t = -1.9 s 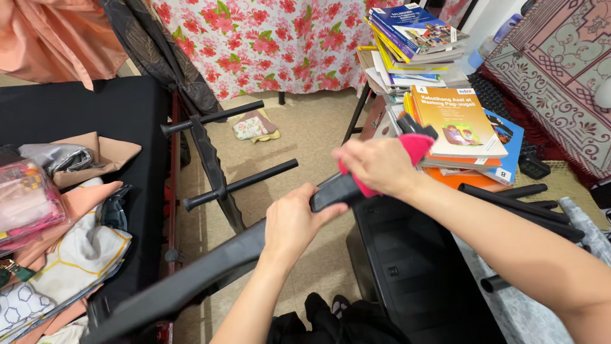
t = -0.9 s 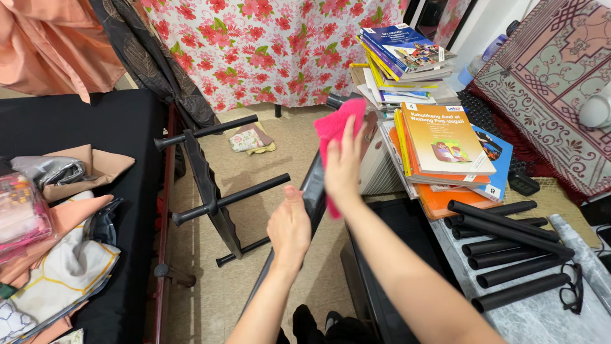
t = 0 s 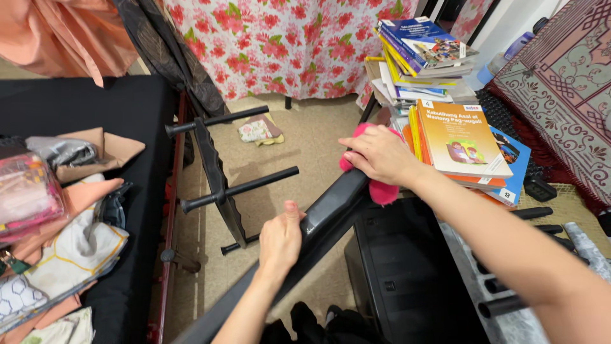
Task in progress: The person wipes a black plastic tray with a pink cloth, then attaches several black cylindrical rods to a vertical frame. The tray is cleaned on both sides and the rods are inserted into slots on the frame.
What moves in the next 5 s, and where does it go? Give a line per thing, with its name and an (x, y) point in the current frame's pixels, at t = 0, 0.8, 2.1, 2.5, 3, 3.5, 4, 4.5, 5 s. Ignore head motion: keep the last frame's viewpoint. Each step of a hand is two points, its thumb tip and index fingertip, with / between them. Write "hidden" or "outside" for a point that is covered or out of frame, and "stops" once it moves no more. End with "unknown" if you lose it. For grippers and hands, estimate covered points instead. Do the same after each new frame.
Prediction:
black plastic tray: (310, 234) (290, 260) (301, 229) (316, 229) (288, 232) (308, 223) (300, 227) (320, 221) (372, 193)
pink cloth: (374, 172) (414, 235) (336, 187) (337, 178) (379, 162) (313, 223) (359, 209) (342, 203) (413, 185)
left hand: (290, 201)/(304, 220) (303, 193)/(310, 225) (292, 177)/(313, 200) (293, 182)/(311, 195) (256, 197)/(281, 218) (286, 197)/(281, 215) (229, 206)/(236, 228) (241, 196)/(245, 217) (261, 159)/(265, 174)
right hand: (347, 159)/(342, 143) (335, 193)/(331, 191) (323, 203)/(318, 184) (321, 183)/(340, 154) (400, 114)/(383, 124) (306, 174)/(308, 185) (369, 186)/(366, 168) (344, 187)/(343, 181) (407, 139)/(425, 153)

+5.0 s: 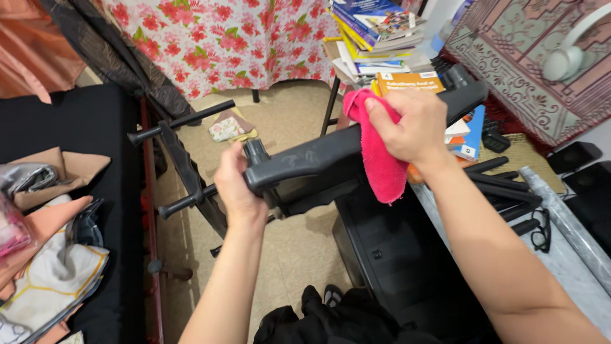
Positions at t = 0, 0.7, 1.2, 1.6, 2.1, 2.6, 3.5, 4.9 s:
black plastic tray: (344, 162) (354, 160) (352, 158) (338, 160) (277, 182) (207, 202) (313, 139) (349, 102)
pink cloth: (380, 148) (335, 160) (402, 131) (354, 151) (335, 161) (346, 201) (433, 153) (365, 131)
left hand: (232, 146)/(238, 160) (287, 144)/(277, 129) (295, 136)/(281, 125) (300, 169)/(277, 131) (249, 200)/(239, 158) (105, 299)/(93, 267) (236, 213)/(230, 193) (271, 180)/(266, 164)
right hand: (368, 106)/(387, 117) (317, 143)/(315, 138) (413, 93)/(412, 90) (330, 117)/(346, 121) (360, 127)/(350, 129) (336, 184)/(352, 187) (413, 151)/(440, 150) (377, 101)/(381, 91)

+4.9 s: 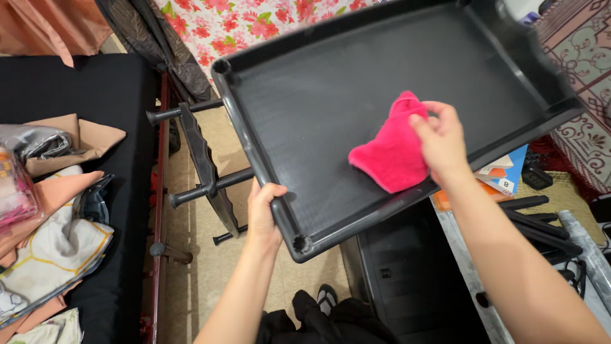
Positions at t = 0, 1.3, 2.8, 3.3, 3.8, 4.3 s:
black plastic tray: (382, 115) (389, 134) (386, 142) (375, 130) (373, 130) (367, 129)
pink cloth: (393, 148) (301, 185) (412, 102) (365, 172) (333, 207) (332, 213)
left hand: (281, 189)/(278, 168) (274, 178)/(270, 186) (288, 194)/(273, 198) (277, 182)/(274, 192) (283, 171)/(279, 180) (272, 160)/(269, 166)
right hand: (414, 117)/(420, 105) (321, 203)/(311, 179) (414, 110)/(427, 86) (382, 185)/(372, 178) (335, 228)/(339, 230) (315, 234)/(332, 232)

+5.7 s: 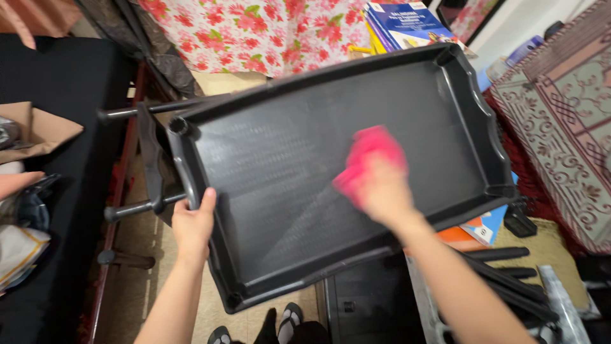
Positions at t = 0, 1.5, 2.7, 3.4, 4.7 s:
black plastic tray: (339, 172) (359, 191) (358, 178) (362, 183) (324, 236)
pink cloth: (369, 164) (260, 155) (254, 204) (265, 216) (371, 218)
left hand: (214, 191)/(201, 195) (210, 208)/(201, 215) (213, 200)/(198, 197) (210, 198)/(218, 201) (144, 242)/(169, 243)
right hand: (358, 178)/(369, 159) (238, 188)/(243, 169) (254, 256)/(244, 221) (275, 263)/(263, 224) (337, 244)/(361, 214)

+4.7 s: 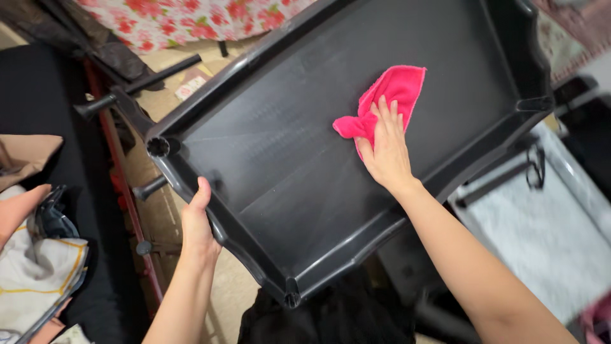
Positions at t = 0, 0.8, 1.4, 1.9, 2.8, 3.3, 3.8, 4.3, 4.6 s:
black plastic tray: (348, 134) (380, 241) (387, 236) (393, 230) (404, 227) (413, 218) (415, 259) (384, 273) (348, 257)
pink cloth: (384, 105) (421, 205) (436, 172) (335, 181) (386, 181) (429, 168) (453, 245) (390, 282) (345, 284)
left hand: (200, 180)/(218, 181) (254, 233)/(264, 237) (270, 234)/(245, 232) (271, 234)/(242, 236) (258, 228)/(256, 234) (241, 220)/(233, 216) (259, 262)/(216, 229) (212, 298)/(193, 268) (178, 290)/(170, 265)
right hand: (360, 138)/(374, 105) (398, 215)/(421, 193) (413, 182)/(427, 165) (338, 206)/(337, 183) (392, 167)/(388, 161) (473, 136)/(456, 121) (521, 218)/(486, 212) (407, 248)/(411, 240) (346, 253)/(353, 249)

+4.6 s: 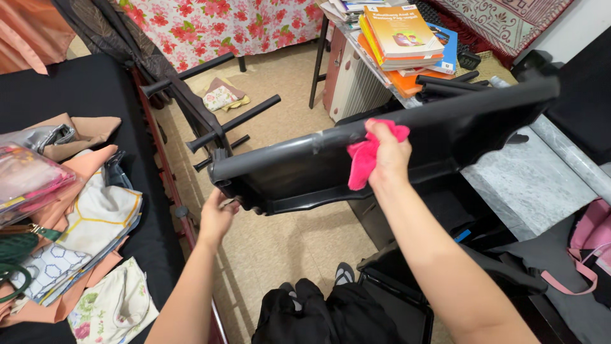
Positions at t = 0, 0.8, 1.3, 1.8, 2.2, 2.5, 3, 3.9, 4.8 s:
black plastic tray: (372, 148) (326, 184) (319, 180) (315, 182) (322, 180) (317, 181) (319, 183) (308, 186) (296, 185)
pink cloth: (372, 151) (355, 207) (378, 235) (355, 210) (308, 200) (350, 184) (333, 177) (252, 173) (327, 167)
left hand: (235, 204)/(227, 187) (198, 212)/(202, 208) (243, 191)/(235, 183) (256, 182)/(247, 186) (268, 192)/(239, 197) (265, 194)/(231, 204) (237, 196)/(234, 208) (211, 210)/(239, 209) (216, 205)/(236, 211)
right hand: (372, 123)/(376, 122) (378, 171)/(355, 171) (377, 203)/(370, 217) (363, 193)/(362, 187) (312, 211)/(308, 196) (342, 187)/(355, 170) (330, 181)/(334, 163) (261, 178)/(261, 167) (322, 180)/(325, 176)

